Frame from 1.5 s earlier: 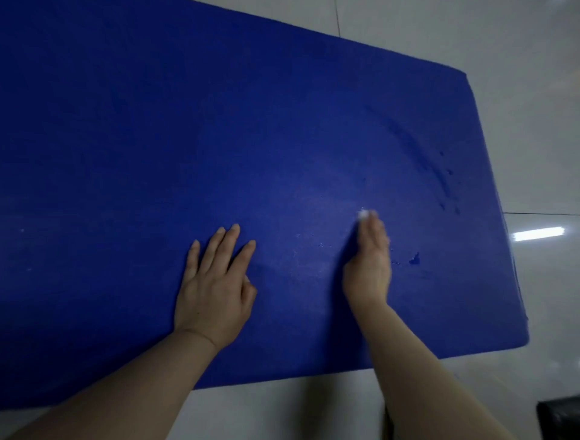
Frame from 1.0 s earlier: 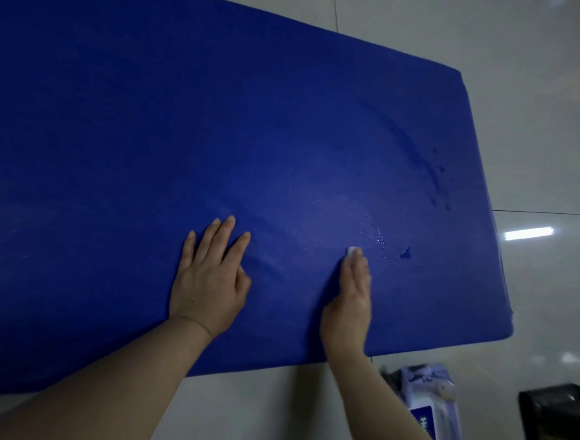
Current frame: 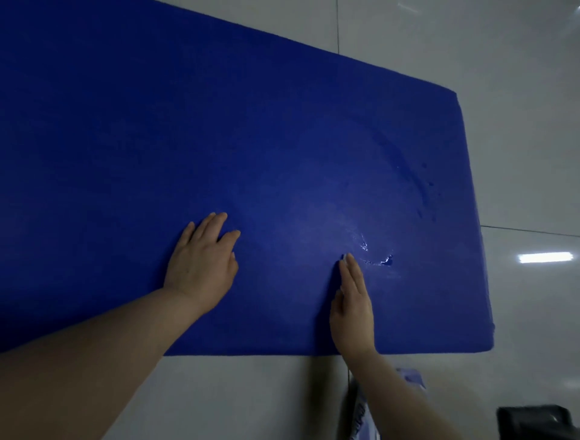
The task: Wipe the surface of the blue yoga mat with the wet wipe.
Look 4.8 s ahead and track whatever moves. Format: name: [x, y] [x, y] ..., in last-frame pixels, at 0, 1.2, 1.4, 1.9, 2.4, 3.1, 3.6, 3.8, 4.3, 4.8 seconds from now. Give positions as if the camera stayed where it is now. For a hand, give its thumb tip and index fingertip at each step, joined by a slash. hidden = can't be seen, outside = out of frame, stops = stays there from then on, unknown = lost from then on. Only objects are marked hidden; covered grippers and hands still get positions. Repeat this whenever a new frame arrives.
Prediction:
white wet wipe: [343, 257] [355, 223] [420, 233] [404, 225] [348, 208] [411, 201] [415, 191] [292, 180] [407, 186] [362, 168]
left hand: [230, 246]/[234, 218] [248, 250]/[243, 223] [248, 250]/[243, 222] [249, 249]/[243, 223] [248, 249]/[243, 223] [248, 249]/[244, 223] [248, 250]/[245, 222] [248, 250]/[244, 222] [248, 234]/[251, 222] [271, 189]/[270, 176]
right hand: [344, 294]/[343, 258] [360, 264]/[349, 231] [415, 272]/[423, 234] [400, 264]/[405, 227] [353, 249]/[346, 214] [408, 238]/[412, 202] [408, 226]/[417, 194] [310, 219]/[294, 189] [402, 223]/[410, 187] [371, 200]/[365, 166]

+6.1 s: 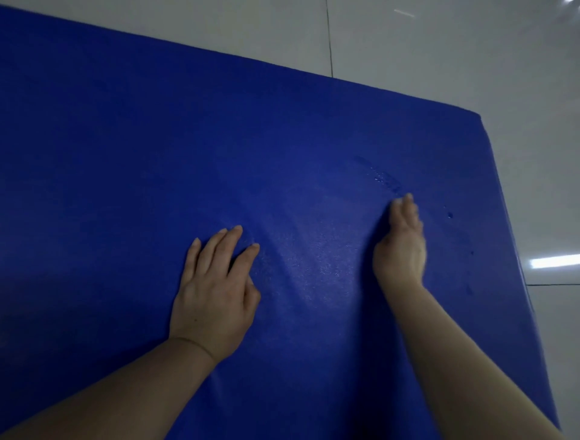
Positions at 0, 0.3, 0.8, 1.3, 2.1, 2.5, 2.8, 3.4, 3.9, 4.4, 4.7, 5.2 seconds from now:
white wet wipe: [398, 200] [379, 193] [344, 191] [345, 190] [410, 174] [369, 163] [270, 152] [335, 136] [388, 133] [380, 118] [375, 110] [367, 96]
left hand: [246, 275]/[249, 250] [245, 273]/[248, 248] [244, 274]/[245, 251] [239, 205]/[234, 184] [240, 207]/[238, 184] [241, 208]/[238, 184] [241, 209]/[238, 184] [240, 208]/[239, 185] [240, 208]/[239, 184] [231, 148]/[231, 124] [243, 135]/[232, 120] [245, 134]/[234, 117]
right hand: [406, 246]/[404, 199] [398, 240]/[385, 195] [353, 228]/[346, 192] [353, 225]/[345, 192] [402, 208]/[409, 172] [379, 207]/[374, 160] [292, 195]/[277, 154] [349, 181]/[340, 134] [389, 170]/[392, 128] [371, 161]/[383, 127] [372, 160]/[385, 126] [376, 134]/[371, 93]

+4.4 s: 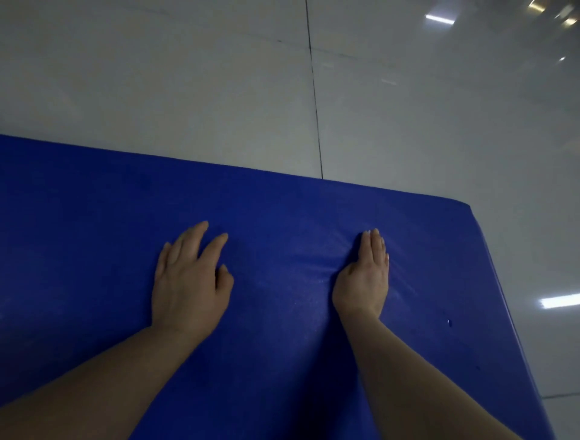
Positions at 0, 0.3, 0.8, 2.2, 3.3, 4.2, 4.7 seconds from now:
white wet wipe: [369, 220] [364, 211] [355, 197] [334, 185] [354, 199] [455, 199] [418, 211]
left hand: [218, 265]/[218, 237] [231, 249]/[221, 228] [232, 249]/[223, 225] [232, 248]/[225, 224] [325, 262]/[313, 238] stops
right hand: [363, 266]/[373, 231] [364, 265]/[374, 229] [367, 235]/[359, 194] [362, 221]/[337, 179] [355, 226]/[357, 189] [458, 226]/[455, 194] [429, 246]/[424, 204]

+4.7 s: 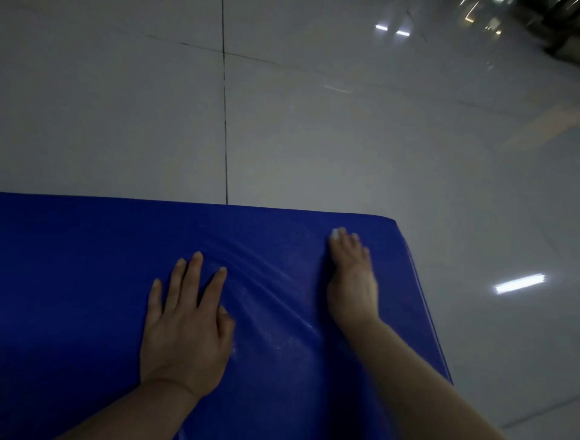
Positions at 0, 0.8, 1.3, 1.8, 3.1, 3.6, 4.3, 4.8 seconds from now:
white wet wipe: [334, 234] [390, 256] [352, 254] [342, 276] [321, 308] [320, 392] [407, 422] outside
left hand: [219, 305]/[213, 273] [218, 304]/[214, 271] [219, 303]/[214, 268] [218, 301]/[214, 268] [203, 424]/[210, 370] [205, 422]/[214, 368] [207, 422]/[214, 368] [206, 429]/[215, 367]
right hand: [349, 273]/[340, 226] [395, 296]/[394, 247] [364, 297]/[356, 247] [359, 321]/[346, 273] [323, 346]/[317, 299] outside/[328, 390] outside/[413, 421] outside

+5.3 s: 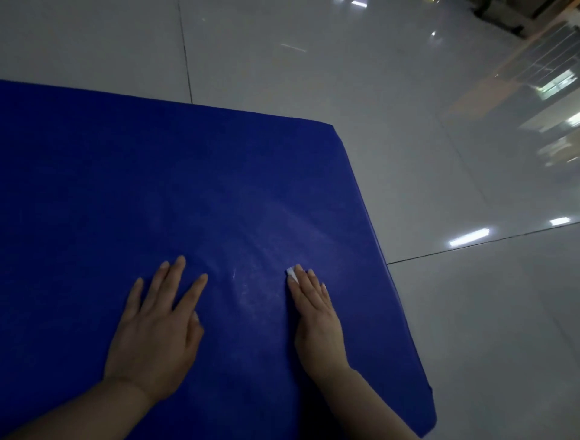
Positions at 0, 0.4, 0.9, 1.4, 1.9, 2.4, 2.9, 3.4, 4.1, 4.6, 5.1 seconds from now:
white wet wipe: [292, 273] [370, 281] [317, 288] [297, 331] [375, 310] [364, 318] [300, 382] [375, 363] [382, 395] [408, 362] [403, 341]
left hand: [192, 313]/[195, 281] [192, 312]/[195, 280] [193, 312]/[196, 280] [195, 310]/[197, 279] [194, 311]/[196, 278] [183, 408]/[189, 360] [184, 400]/[188, 353] [185, 400]/[188, 351] [184, 400]/[190, 352] stops
right hand: [307, 313]/[292, 272] [375, 327]/[376, 275] [334, 328]/[320, 282] [319, 366]/[298, 326] [384, 356]/[378, 306] [373, 366]/[365, 315] [334, 422]/[307, 376] [390, 408]/[378, 361] outside/[383, 397] [415, 411]/[417, 362] [406, 389]/[402, 336]

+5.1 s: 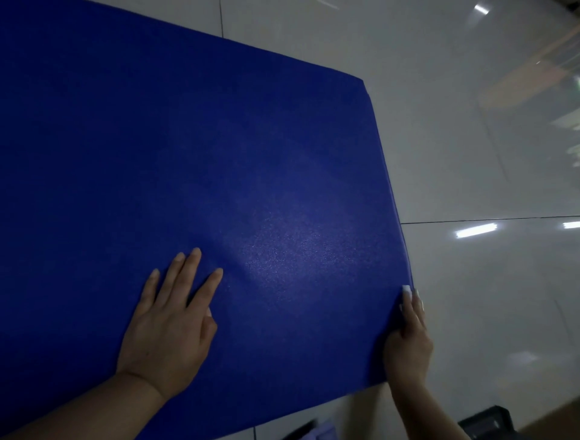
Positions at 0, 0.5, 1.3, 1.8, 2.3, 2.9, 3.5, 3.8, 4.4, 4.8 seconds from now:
white wet wipe: [407, 290] [343, 283] [299, 315] [347, 323] [424, 319] [323, 318] [422, 299] [416, 313] [411, 278] [398, 235]
left hand: [206, 306]/[212, 273] [206, 304]/[211, 272] [206, 308]/[213, 273] [206, 307]/[212, 273] [205, 307]/[211, 273] [205, 307]/[211, 273] [206, 306]/[211, 272] [206, 297]/[211, 273] [254, 212]/[256, 193] [257, 217]/[257, 198]
right hand: [403, 333]/[407, 285] [357, 325]/[349, 280] [323, 342]/[305, 307] [333, 365]/[345, 318] [418, 361]/[424, 318] [327, 357]/[321, 314] [417, 339]/[420, 299] [410, 357]/[415, 311] [404, 300]/[407, 275] [391, 266]/[397, 233]

